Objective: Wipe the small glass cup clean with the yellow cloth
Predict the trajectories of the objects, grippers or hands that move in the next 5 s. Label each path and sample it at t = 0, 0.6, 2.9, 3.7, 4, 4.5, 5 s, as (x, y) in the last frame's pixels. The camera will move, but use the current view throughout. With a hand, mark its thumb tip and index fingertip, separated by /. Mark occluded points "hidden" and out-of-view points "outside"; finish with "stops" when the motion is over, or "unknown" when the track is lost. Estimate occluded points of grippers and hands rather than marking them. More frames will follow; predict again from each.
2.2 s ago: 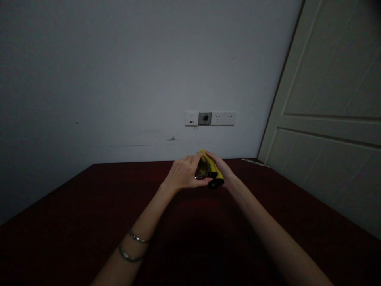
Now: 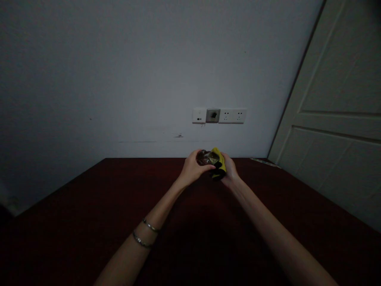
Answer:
yellow cloth: (220, 164) (221, 165) (225, 158) (224, 157) (224, 157) (220, 157) (223, 158)
left hand: (214, 168)/(204, 151) (212, 167)/(209, 159) (215, 166)/(202, 143) (216, 163)/(198, 143) (217, 162)/(199, 144) (216, 160)/(203, 141) (217, 162)/(205, 144)
right hand: (218, 153)/(214, 154) (218, 154)/(214, 155) (223, 147)/(218, 147) (221, 144)/(214, 144) (222, 145)/(216, 146) stops

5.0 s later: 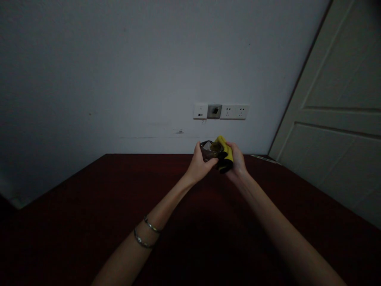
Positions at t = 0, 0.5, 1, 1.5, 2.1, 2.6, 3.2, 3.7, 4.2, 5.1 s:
yellow cloth: (225, 154) (224, 155) (226, 155) (223, 156) (225, 159) (222, 158) (222, 157) (226, 155) (218, 159) (224, 154)
left hand: (219, 159)/(207, 141) (218, 160)/(208, 140) (223, 164)/(214, 147) (219, 157)/(208, 144) (216, 158)/(213, 152) (220, 162)/(214, 149) (218, 160)/(209, 144) (219, 158)/(213, 148) (217, 156)/(199, 141) (220, 160)/(207, 143)

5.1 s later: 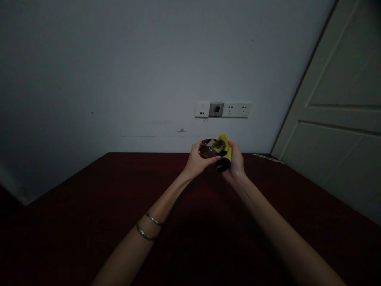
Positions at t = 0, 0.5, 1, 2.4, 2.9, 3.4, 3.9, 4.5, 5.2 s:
small faceted glass cup: (211, 149) (213, 148) (213, 146) (217, 148) (202, 146) (200, 149) (203, 159) (203, 163) (200, 162)
yellow cloth: (225, 153) (226, 153) (224, 152) (232, 150) (216, 155) (225, 155) (202, 140) (205, 152) (206, 159)
left hand: (221, 158)/(208, 141) (220, 153)/(208, 141) (220, 152)/(206, 137) (222, 154)/(211, 138) (209, 150)/(196, 137) (191, 143)/(199, 143) (196, 152)/(209, 153) (198, 155)/(211, 157) (194, 155)/(203, 153)
right hand: (227, 142)/(222, 141) (227, 142)/(223, 144) (227, 141)/(222, 140) (232, 138)/(225, 136) (216, 143)/(213, 142) (223, 149)/(221, 148) (211, 149)/(199, 138) (215, 154)/(199, 151) (219, 168)/(199, 154)

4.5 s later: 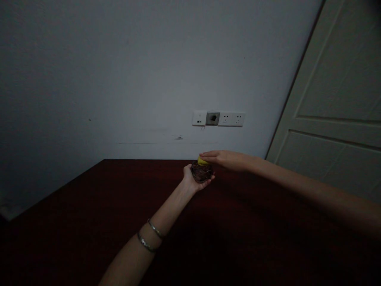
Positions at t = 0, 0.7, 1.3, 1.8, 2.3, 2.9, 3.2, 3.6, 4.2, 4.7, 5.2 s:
small faceted glass cup: (202, 172) (198, 171) (201, 170) (197, 164) (202, 166) (201, 167) (196, 165) (190, 162) (197, 165) (193, 176) (188, 186)
yellow cloth: (204, 160) (204, 168) (200, 157) (193, 165) (214, 155) (211, 161) (207, 164) (201, 193) (199, 214) stops
left hand: (196, 164)/(209, 166) (192, 163)/(201, 162) (192, 161)/(203, 163) (192, 159)/(197, 158) (200, 159)/(212, 161) (200, 158)/(211, 163) unknown
right hand: (213, 162)/(198, 160) (217, 176)/(198, 163) (203, 160)/(194, 151) (205, 172)/(188, 161) (228, 161)/(212, 150) (224, 169)/(208, 158) (218, 173)/(204, 161) (217, 204)/(198, 191) (206, 223)/(193, 207) (200, 192)/(202, 163) (184, 203)/(187, 176)

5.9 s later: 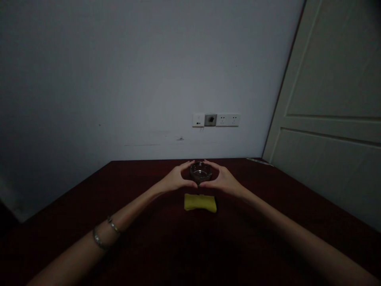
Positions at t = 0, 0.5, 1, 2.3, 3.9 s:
small faceted glass cup: (201, 172) (234, 174) (253, 179) (248, 190) (244, 196)
left hand: (195, 186)/(198, 162) (232, 185)/(231, 167) (257, 188)/(250, 172) (253, 201)/(244, 187) unknown
right hand: (201, 185)/(202, 162) (238, 186)/(232, 164) (258, 189)/(250, 170) (254, 201)/(244, 182) (246, 158)/(239, 153)

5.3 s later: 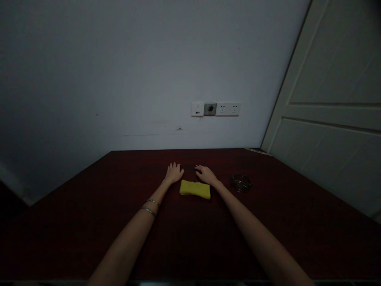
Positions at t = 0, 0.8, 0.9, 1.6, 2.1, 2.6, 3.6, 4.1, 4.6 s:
small faceted glass cup: (241, 183) (241, 183) (241, 183) (241, 183) (241, 183) (245, 182) (239, 173) (190, 160) (148, 172)
right hand: (197, 172)/(194, 168) (197, 172)/(194, 169) (196, 172)/(193, 169) (196, 155)/(192, 152) (246, 163)/(243, 143) (252, 191)/(250, 166) (243, 181)/(246, 158) (192, 169)/(198, 147) (147, 181)/(156, 157)

